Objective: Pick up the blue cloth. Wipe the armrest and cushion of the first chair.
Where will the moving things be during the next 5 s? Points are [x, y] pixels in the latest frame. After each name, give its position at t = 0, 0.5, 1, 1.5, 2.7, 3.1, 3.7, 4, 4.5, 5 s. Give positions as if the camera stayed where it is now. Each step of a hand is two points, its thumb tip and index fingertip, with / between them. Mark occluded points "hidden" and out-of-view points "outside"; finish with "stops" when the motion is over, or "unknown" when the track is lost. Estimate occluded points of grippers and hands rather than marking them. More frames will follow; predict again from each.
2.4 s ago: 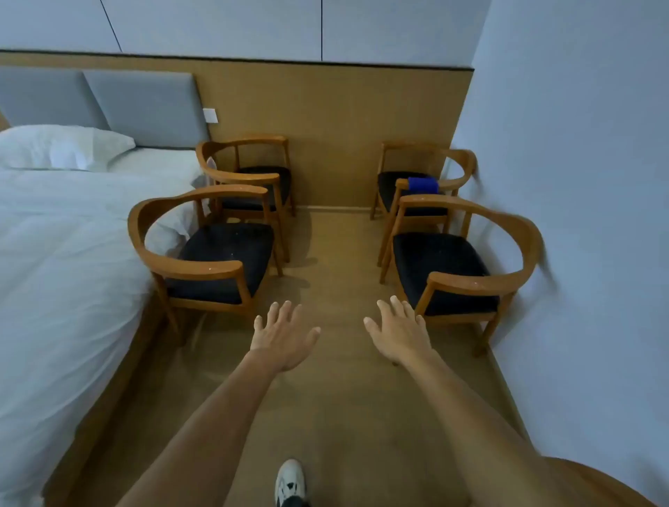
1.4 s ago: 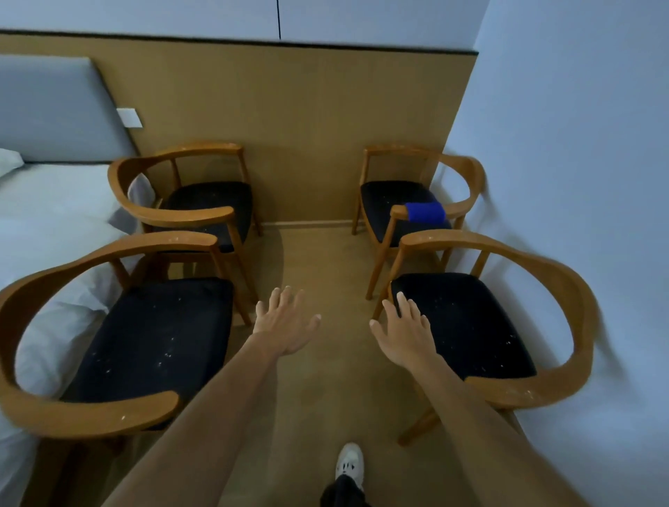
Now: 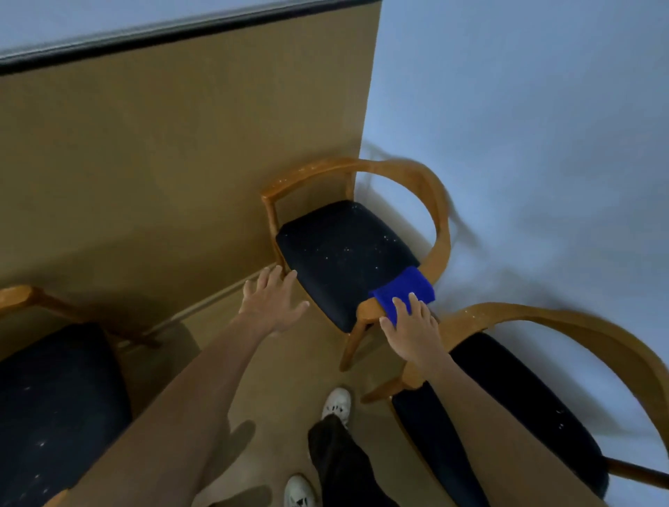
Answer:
blue cloth: [403, 291] [403, 291] [403, 291] [404, 294] [405, 287] [409, 267] [438, 243] [410, 280] [401, 283] [397, 277]
left hand: [307, 298]/[292, 266] [369, 242]/[366, 221] [401, 250]/[414, 236] [412, 273]/[428, 264] [402, 272]/[409, 269] [421, 258]/[431, 251] [428, 223]/[437, 224] [400, 257]/[409, 263] [402, 266]/[413, 266] [363, 239]/[373, 236]
right hand: [383, 314]/[397, 294] [415, 274]/[430, 267] [408, 277]/[429, 279] [403, 296]/[422, 314] [416, 294]/[441, 285] [421, 257]/[439, 244] [455, 247]/[456, 241] [421, 288]/[422, 282] [399, 289]/[409, 273] [392, 280]/[404, 267]

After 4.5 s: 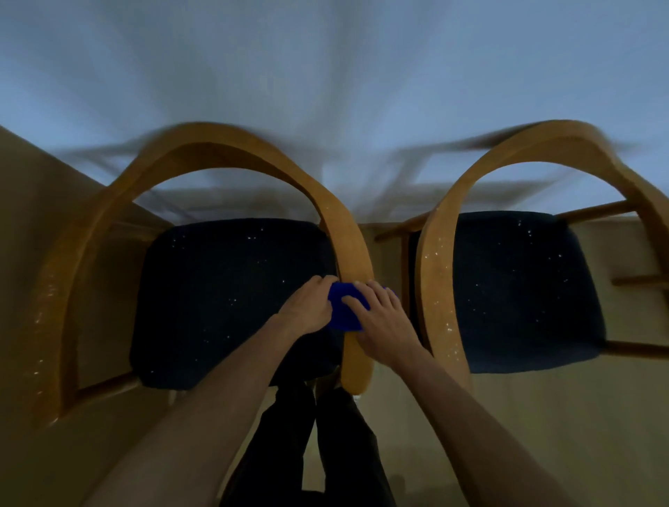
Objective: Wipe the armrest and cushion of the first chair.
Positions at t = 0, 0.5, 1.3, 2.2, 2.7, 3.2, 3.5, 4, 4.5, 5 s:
blue cloth: [347, 306] [333, 304] [211, 284] [88, 178] [78, 270] [76, 262] [71, 366] [61, 291] [66, 417] [60, 308]
left hand: [331, 297]/[336, 275] [253, 316]/[254, 291] [111, 235]/[103, 205] [70, 226]/[52, 197] [42, 234]/[39, 217] [99, 267]/[44, 247] [91, 368]/[27, 367] [87, 280]/[28, 276] [69, 405]/[16, 418] [81, 296]/[26, 294]
right hand: [361, 330]/[348, 296] [341, 323]/[332, 290] [210, 290]/[215, 269] [103, 200]/[107, 175] [53, 246]/[49, 227] [54, 227]/[75, 211] [63, 231]/[71, 210] [35, 268]/[54, 248] [34, 266]/[40, 243] [38, 263]/[41, 242]

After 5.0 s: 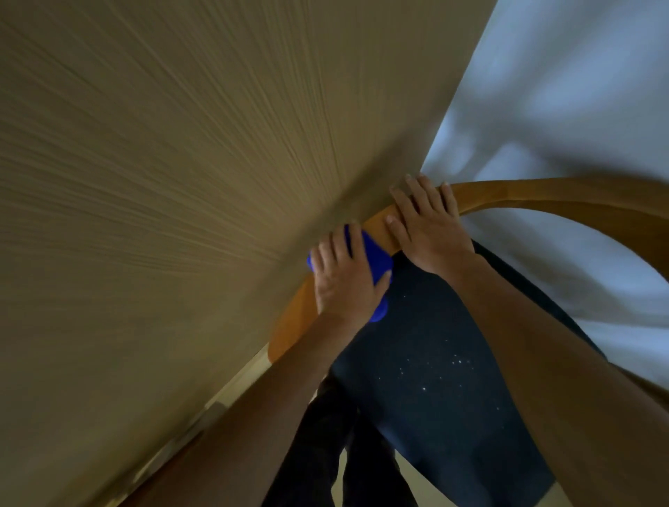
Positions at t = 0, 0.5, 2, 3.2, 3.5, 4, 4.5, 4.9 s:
blue cloth: [363, 267] [325, 321] outside outside outside outside outside outside
left hand: [388, 272]/[349, 227] [338, 338]/[303, 290] [512, 233]/[515, 177] outside outside outside outside outside
right hand: [390, 213]/[395, 185] [394, 214]/[398, 182] outside outside outside outside outside outside

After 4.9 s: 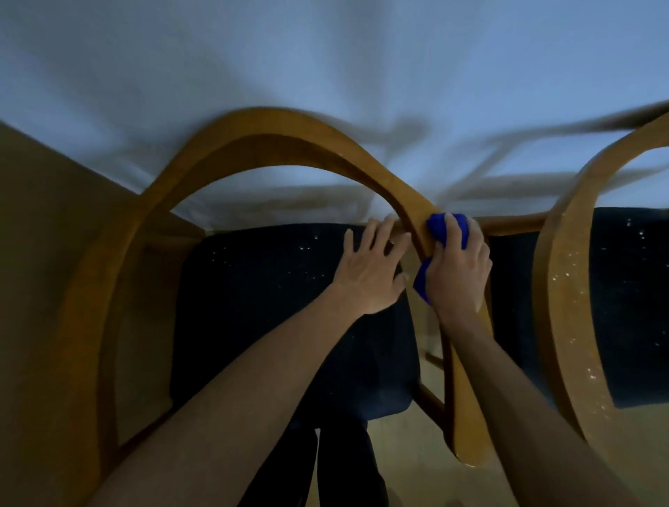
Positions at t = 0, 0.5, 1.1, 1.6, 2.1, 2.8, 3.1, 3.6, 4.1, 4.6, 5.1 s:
blue cloth: [442, 243] [290, 235] [224, 257] [349, 245] [274, 286] [282, 330] [306, 246] [276, 361] [246, 406] [249, 326] [249, 332]
left hand: [407, 273]/[408, 229] [269, 298]/[255, 268] [216, 305]/[192, 275] [229, 290]/[211, 259] [230, 294]/[211, 260] [229, 294]/[211, 260] [228, 293]/[233, 258] [222, 297]/[231, 259] [201, 298]/[228, 265] [204, 292]/[218, 257] [276, 356]/[263, 325]
right hand: [441, 249]/[450, 219] [293, 251]/[283, 219] [195, 275]/[194, 247] [354, 266]/[345, 237] [286, 308]/[255, 286] [284, 358]/[253, 330] [317, 269]/[301, 239] [291, 359]/[270, 358] [259, 433]/[228, 427] [254, 350]/[226, 329] [287, 295]/[289, 270]

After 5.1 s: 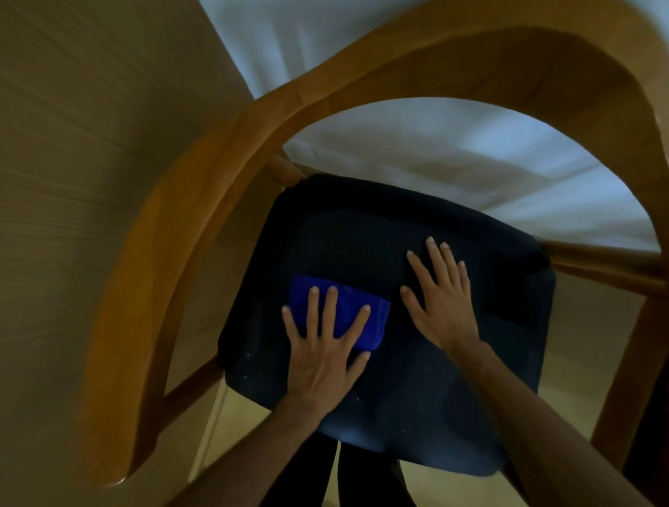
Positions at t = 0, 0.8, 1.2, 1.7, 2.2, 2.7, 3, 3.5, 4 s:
blue cloth: [340, 312] [353, 300] [353, 247] [298, 349] [311, 238] [282, 366] [266, 258] [342, 382] [403, 338]
left hand: [368, 356]/[358, 308] [342, 320]/[352, 284] [338, 257]/[340, 223] [296, 391]/[291, 347] [298, 252]/[294, 224] [288, 391]/[269, 369] [257, 269]/[246, 244] [347, 415]/[336, 372] [392, 359]/[402, 318]
right hand: [405, 285]/[412, 252] [409, 288]/[415, 252] [411, 287]/[416, 250] [410, 289]/[415, 252] [389, 280]/[404, 244] [386, 281]/[402, 240] [386, 281]/[401, 240] [386, 284]/[400, 241] [419, 261]/[418, 236]

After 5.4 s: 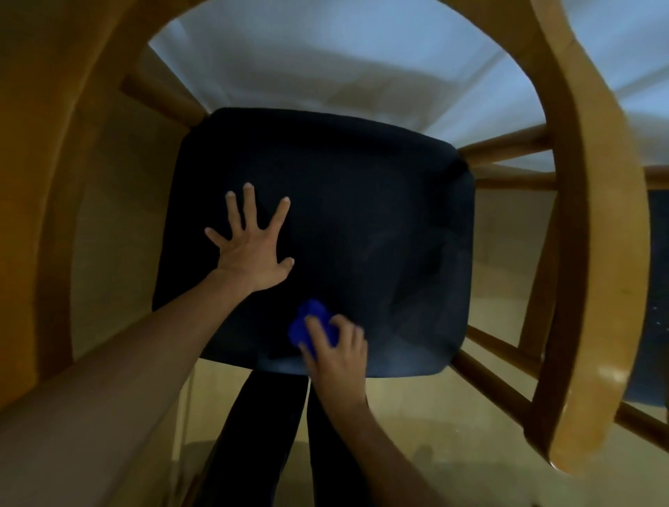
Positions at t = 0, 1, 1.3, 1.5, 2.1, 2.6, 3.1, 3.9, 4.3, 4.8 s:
blue cloth: [313, 326] [417, 367] [276, 350] [307, 334] [316, 254] [426, 304] [440, 275] [388, 145] [340, 167] [287, 329]
left hand: [293, 260]/[283, 196] [293, 260]/[284, 196] [292, 257]/[284, 195] [292, 260]/[284, 196] [284, 254]/[282, 197] [283, 252]/[283, 197] [298, 259]/[281, 193] [278, 261]/[244, 194] stops
right hand: [304, 343]/[314, 316] [387, 373]/[403, 354] [274, 391]/[272, 344] [308, 365]/[302, 326] [322, 279]/[316, 247] [422, 326]/[428, 296] [442, 277]/[446, 252] [382, 146]/[403, 125] [344, 176]/[341, 146] [279, 357]/[279, 322]

